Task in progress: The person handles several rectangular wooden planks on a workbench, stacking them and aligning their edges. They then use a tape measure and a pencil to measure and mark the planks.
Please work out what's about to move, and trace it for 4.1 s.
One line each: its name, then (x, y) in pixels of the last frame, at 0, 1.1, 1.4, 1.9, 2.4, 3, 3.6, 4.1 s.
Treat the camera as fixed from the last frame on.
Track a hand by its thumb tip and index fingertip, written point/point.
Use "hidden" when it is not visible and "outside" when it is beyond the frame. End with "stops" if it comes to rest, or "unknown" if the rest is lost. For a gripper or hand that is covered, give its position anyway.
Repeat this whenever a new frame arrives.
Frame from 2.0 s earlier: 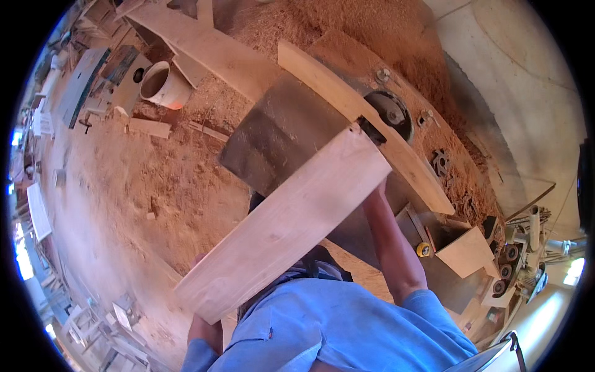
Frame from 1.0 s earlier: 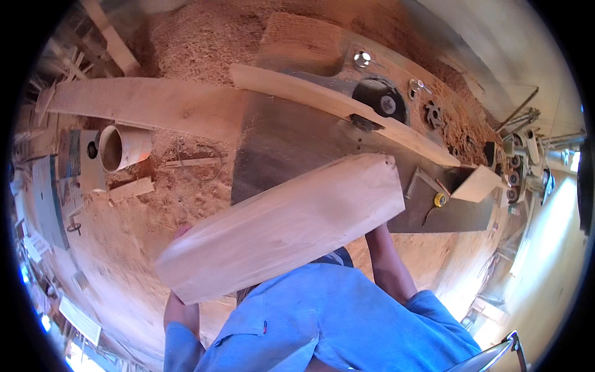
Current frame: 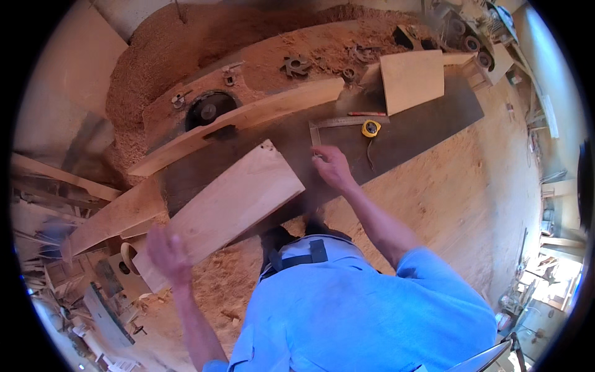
thick pale wooden plank: (223, 206) (217, 202) (226, 200) (219, 199) (225, 227) (234, 222) (243, 249) (238, 212)
left hand: (173, 237)/(159, 225) (180, 229)/(167, 220) (164, 240)/(153, 228) (150, 258)/(152, 254) (264, 334)/(251, 316) (147, 268)/(134, 256) (136, 209)/(154, 205) (133, 229)/(137, 206)
right hand: (315, 159)/(313, 147) (337, 183)/(336, 167) (290, 248)/(285, 241) (221, 262)/(217, 260) (298, 283)/(283, 279) (331, 243)/(315, 236) (346, 237)/(331, 231) (344, 163)/(323, 152)

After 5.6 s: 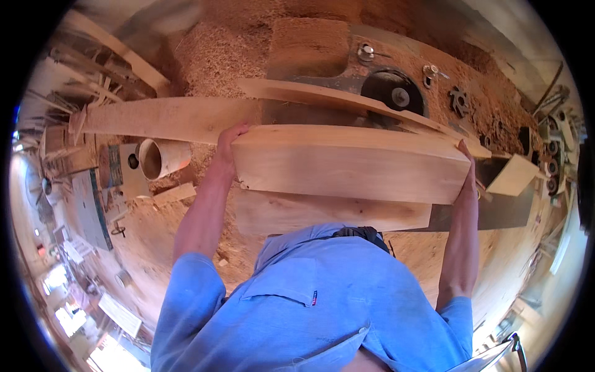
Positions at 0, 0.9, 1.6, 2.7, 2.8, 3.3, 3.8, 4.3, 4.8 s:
thick pale wooden plank: (351, 166) (340, 146) (338, 143) (351, 147) (356, 148) (353, 129) (181, 186) (193, 146) (183, 144)
wooden plank with dark knots: (333, 213) (333, 213) (374, 222) (369, 220) stops
left hand: (245, 123)/(255, 122) (237, 146)/(229, 132) (260, 190)/(242, 177) (260, 176)/(254, 163) (261, 176)/(255, 161) (247, 167)/(239, 146) (54, 280)/(46, 198) (46, 152)/(64, 142) (68, 84)/(80, 79)
right hand: (463, 139)/(446, 139) (438, 180)/(425, 172) (445, 209)/(431, 200) (451, 137)/(440, 135) (461, 142)/(447, 140) (557, 113)/(529, 69) (34, 161)/(71, 57) (84, 90)/(124, 9) (348, 181)/(343, 153)

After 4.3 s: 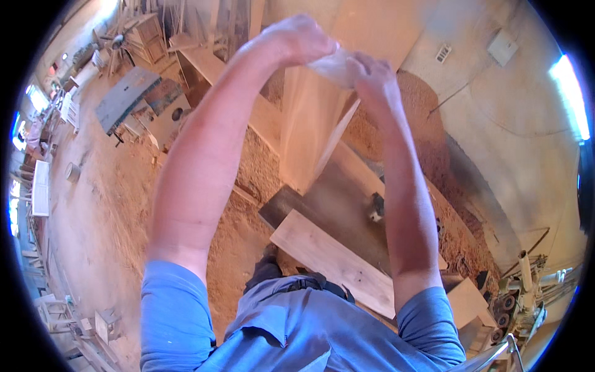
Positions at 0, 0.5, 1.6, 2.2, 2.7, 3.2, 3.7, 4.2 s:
thick pale wooden plank: (314, 116) (302, 114) (286, 119) (290, 125) (290, 127) (293, 127) (303, 126) (308, 129)
left hand: (335, 51)/(316, 51) (345, 51)/(321, 45) (306, 43)/(297, 33) (333, 44)/(305, 33) (339, 48)/(310, 35) (332, 49)/(314, 35) (342, 68)/(321, 47) (331, 67)/(327, 45)
right hand: (350, 61)/(361, 55) (350, 210)/(355, 195) (366, 265)/(365, 260) stops

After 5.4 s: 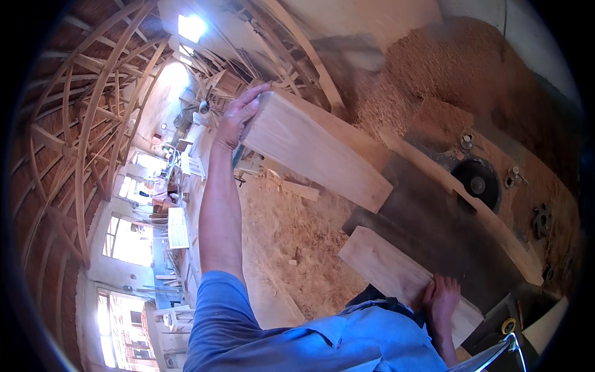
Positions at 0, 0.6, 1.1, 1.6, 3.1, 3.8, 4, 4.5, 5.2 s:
thick pale wooden plank: (316, 153) (316, 158) (328, 178) (322, 196) (336, 157) (326, 162) (323, 163) (326, 161) (321, 156)
left hand: (257, 101)/(266, 89) (251, 107)/(258, 92) (255, 116)/(259, 99) (235, 134)/(259, 128) (281, 110)/(271, 85) (255, 102)/(265, 78) (250, 100)/(260, 77) (253, 99)/(263, 78) (245, 97)/(252, 84)

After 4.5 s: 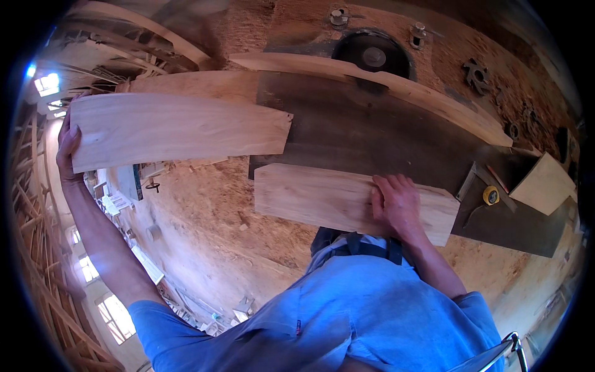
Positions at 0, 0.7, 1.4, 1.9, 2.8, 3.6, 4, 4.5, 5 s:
thick pale wooden plank: (181, 128) (180, 124) (165, 126) (192, 116) (178, 149) (176, 139) (190, 112) (171, 121) (164, 139)
wooden plank with dark knots: (357, 202) (357, 202) (357, 202) (357, 202) (357, 202) (357, 202) (358, 198) (361, 203) (410, 177)
left hand: (72, 129)/(82, 95) (76, 127)/(83, 106) (84, 118)/(86, 90) (117, 17)/(104, 20) (99, 106)/(114, 60) (85, 105)/(94, 68) (77, 91)/(95, 58) (79, 104)/(93, 70) (82, 133)/(90, 87)
right hand: (379, 190)/(379, 179) (379, 187)/(381, 178) (382, 183)/(382, 178) (381, 177)/(384, 174) (396, 176)/(401, 163) (385, 185)/(393, 169) (331, 216)/(320, 190) (338, 219)/(322, 187) (392, 199)/(389, 160)

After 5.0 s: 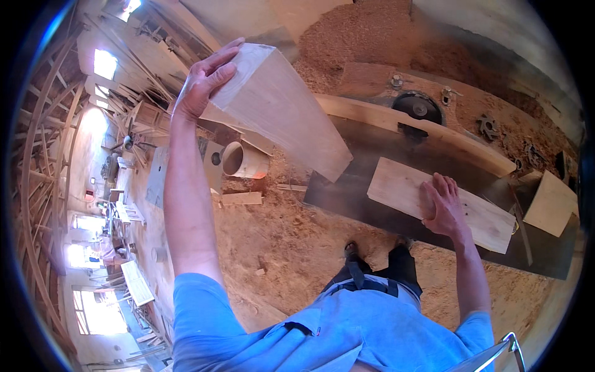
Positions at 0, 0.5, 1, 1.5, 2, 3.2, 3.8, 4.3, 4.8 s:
thick pale wooden plank: (286, 113) (286, 112) (285, 108) (283, 100) (301, 88) (303, 87) (282, 99) (266, 166) (300, 196)
left hand: (232, 69)/(240, 50) (232, 60)/(238, 48) (228, 40)/(244, 41) (217, 20)/(222, 30) outside/(253, 10) (264, 2)/(265, 15) (220, 33)/(227, 40) (171, 180)/(183, 174) (237, 253)/(248, 245)

